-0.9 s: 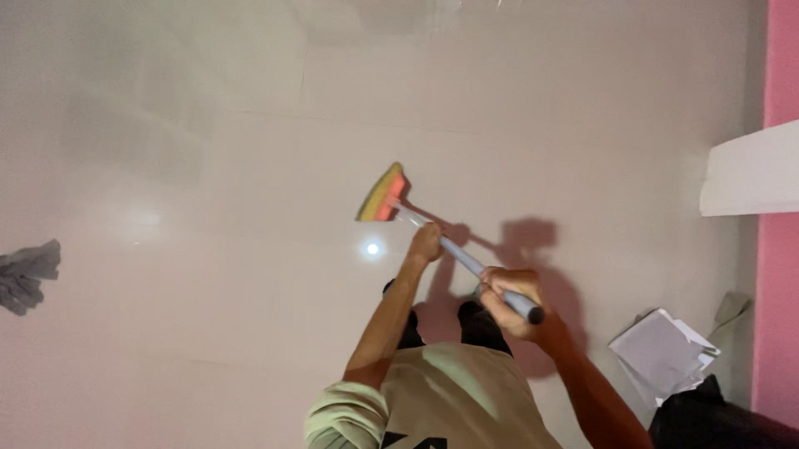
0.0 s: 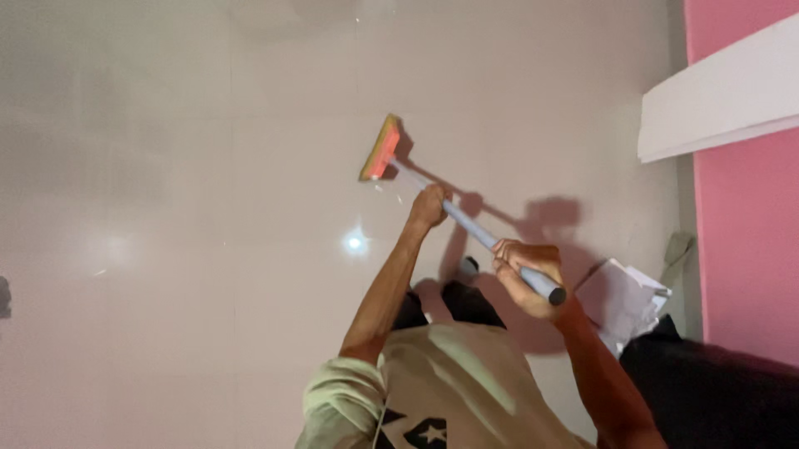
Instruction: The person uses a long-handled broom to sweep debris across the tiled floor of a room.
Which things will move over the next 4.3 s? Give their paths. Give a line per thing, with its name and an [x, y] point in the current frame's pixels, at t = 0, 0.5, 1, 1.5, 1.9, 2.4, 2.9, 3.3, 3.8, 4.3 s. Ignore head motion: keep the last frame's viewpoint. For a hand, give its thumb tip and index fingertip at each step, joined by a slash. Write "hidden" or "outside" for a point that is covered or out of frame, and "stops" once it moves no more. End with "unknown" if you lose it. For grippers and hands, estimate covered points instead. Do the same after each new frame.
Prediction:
long-handled broom with orange and yellow head: [447, 206] [501, 230] [540, 217] [529, 235] [601, 220] [489, 236] [408, 277] [507, 257] [463, 256] [437, 277]
left hand: [451, 207]/[449, 206] [504, 226]/[504, 221] [532, 222]/[532, 215] [517, 236]/[520, 234] [585, 224]/[586, 217] [484, 230]/[485, 224] [417, 265]/[416, 257] [509, 249]/[512, 241] [464, 246]/[465, 240] [445, 263]/[445, 259]
right hand: [500, 275]/[521, 288] [553, 275]/[580, 285] [605, 286]/[636, 300] [603, 279]/[626, 290] [661, 270]/[697, 278] [542, 314]/[567, 330] [450, 325]/[466, 340] [538, 318]/[564, 332] [518, 321]/[539, 336] [479, 329]/[502, 343]

